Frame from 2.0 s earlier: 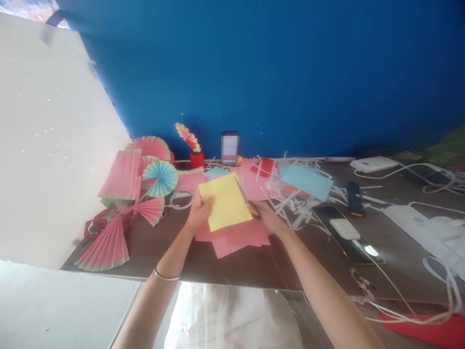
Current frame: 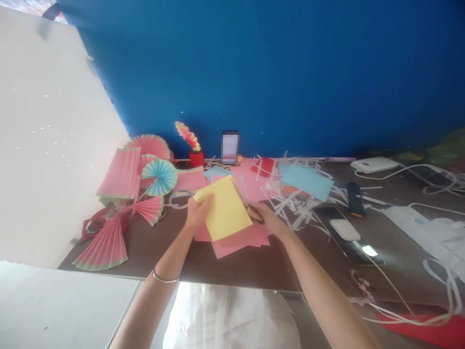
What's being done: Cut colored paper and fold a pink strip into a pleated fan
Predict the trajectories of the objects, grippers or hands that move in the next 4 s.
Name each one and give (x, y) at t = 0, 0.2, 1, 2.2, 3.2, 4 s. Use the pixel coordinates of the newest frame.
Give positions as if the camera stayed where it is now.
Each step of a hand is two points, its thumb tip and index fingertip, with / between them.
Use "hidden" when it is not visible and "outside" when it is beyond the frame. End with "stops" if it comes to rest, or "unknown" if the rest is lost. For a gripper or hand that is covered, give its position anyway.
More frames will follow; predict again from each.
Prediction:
yellow paper sheet: (223, 207) (226, 211) (229, 214) (226, 213) (203, 194) (210, 190)
black-handled scissors: (248, 207) (249, 207) (249, 207) (247, 207) (268, 190) (245, 207)
left hand: (213, 195)/(213, 196) (216, 198)/(215, 198) (218, 200)/(219, 201) (218, 198)/(217, 199) (193, 193)/(194, 191) (197, 188)/(197, 193)
right hand: (248, 205)/(257, 219) (250, 203)/(247, 216) (246, 205)/(236, 210) (244, 206)/(240, 213) (265, 188)/(262, 200) (245, 207)/(249, 223)

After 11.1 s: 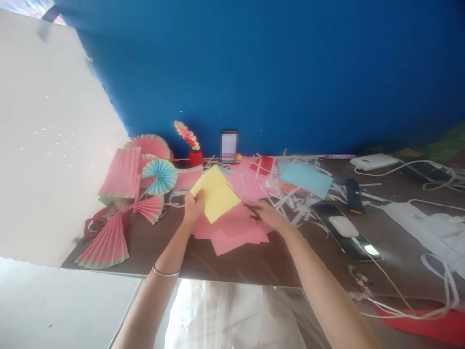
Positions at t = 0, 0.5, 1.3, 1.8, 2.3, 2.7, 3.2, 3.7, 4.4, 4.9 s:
yellow paper sheet: (216, 194) (218, 196) (220, 197) (221, 198) (222, 199) (221, 199) (223, 200) (226, 202) (227, 203) (220, 199)
black-handled scissors: (245, 205) (246, 205) (246, 205) (247, 204) (247, 204) (247, 204) (247, 203) (247, 203) (248, 202) (251, 194)
left hand: (205, 190)/(206, 190) (207, 191)/(208, 191) (208, 192)/(209, 191) (210, 192)/(211, 192) (211, 193)/(212, 192) (211, 194)/(212, 191) (213, 195)/(214, 192) (215, 196)/(216, 195) (217, 197)/(218, 196) (207, 192)/(207, 192)

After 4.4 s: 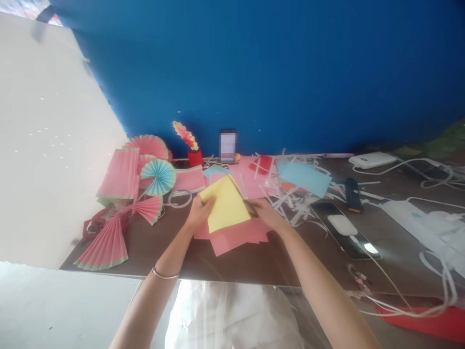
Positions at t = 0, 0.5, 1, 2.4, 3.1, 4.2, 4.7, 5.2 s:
yellow paper sheet: (225, 204) (219, 199) (187, 189) (173, 194) (183, 208) stops
black-handled scissors: (246, 202) (250, 194) (265, 188) (259, 191) stops
thin white strip: hidden hidden hidden hidden (221, 183) (233, 198) stops
left hand: (216, 197)/(217, 196) (206, 192)/(206, 192) (180, 193)/(177, 182) (192, 198)/(191, 189) (215, 200)/(213, 199) (225, 206)/(226, 202) (227, 208)/(231, 200) (226, 206)/(226, 202)
right hand: (243, 202)/(243, 215) (248, 196)/(253, 209) (259, 194)/(261, 202) (244, 207)/(239, 206) (244, 203)/(239, 196) (244, 200)/(243, 191) (246, 200)/(242, 197) (245, 200)/(241, 197)

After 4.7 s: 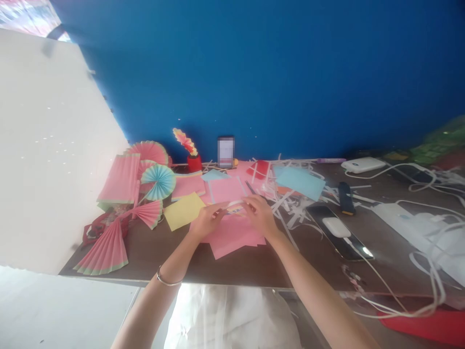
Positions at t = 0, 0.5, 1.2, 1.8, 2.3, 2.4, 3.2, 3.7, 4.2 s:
thin white strip: (234, 204) (233, 201) (238, 196) (238, 191) (240, 197) (240, 198) (240, 204) (234, 206) (226, 208)
left hand: (226, 212)/(230, 204) (225, 210)/(225, 206) (227, 207)/(220, 205) (229, 212)/(225, 197) (211, 204)/(211, 204) (210, 204)/(209, 204) (210, 199)/(210, 201) (220, 202)/(214, 201) (219, 200)/(210, 197)
right hand: (244, 204)/(240, 201) (243, 204)/(239, 201) (225, 217)/(224, 205) (241, 207)/(236, 200) (245, 203)/(243, 200) (244, 204)/(242, 201) (244, 203)/(243, 203) (240, 207)/(236, 205) (234, 214)/(226, 210)

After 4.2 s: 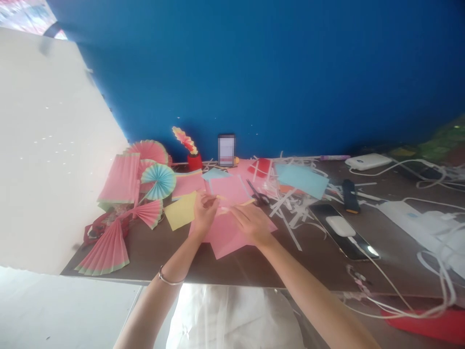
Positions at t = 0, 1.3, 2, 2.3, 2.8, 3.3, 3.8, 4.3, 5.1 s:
thin white strip: (226, 207) (227, 202) (227, 203) (227, 203) (227, 202) (226, 202) (224, 200) stops
left hand: (219, 200)/(210, 196) (226, 204)/(216, 199) (224, 203)/(217, 199) (226, 204)/(216, 199) (222, 200)/(218, 195) (222, 200)/(228, 203) (215, 197)/(220, 203) (213, 195)/(219, 199) (210, 194)/(218, 196)
right hand: (234, 214)/(226, 209) (234, 209)/(229, 203) (235, 209)/(230, 204) (235, 209)/(231, 206) (234, 209)/(231, 204) (233, 209)/(229, 204) (237, 209)/(229, 203) stops

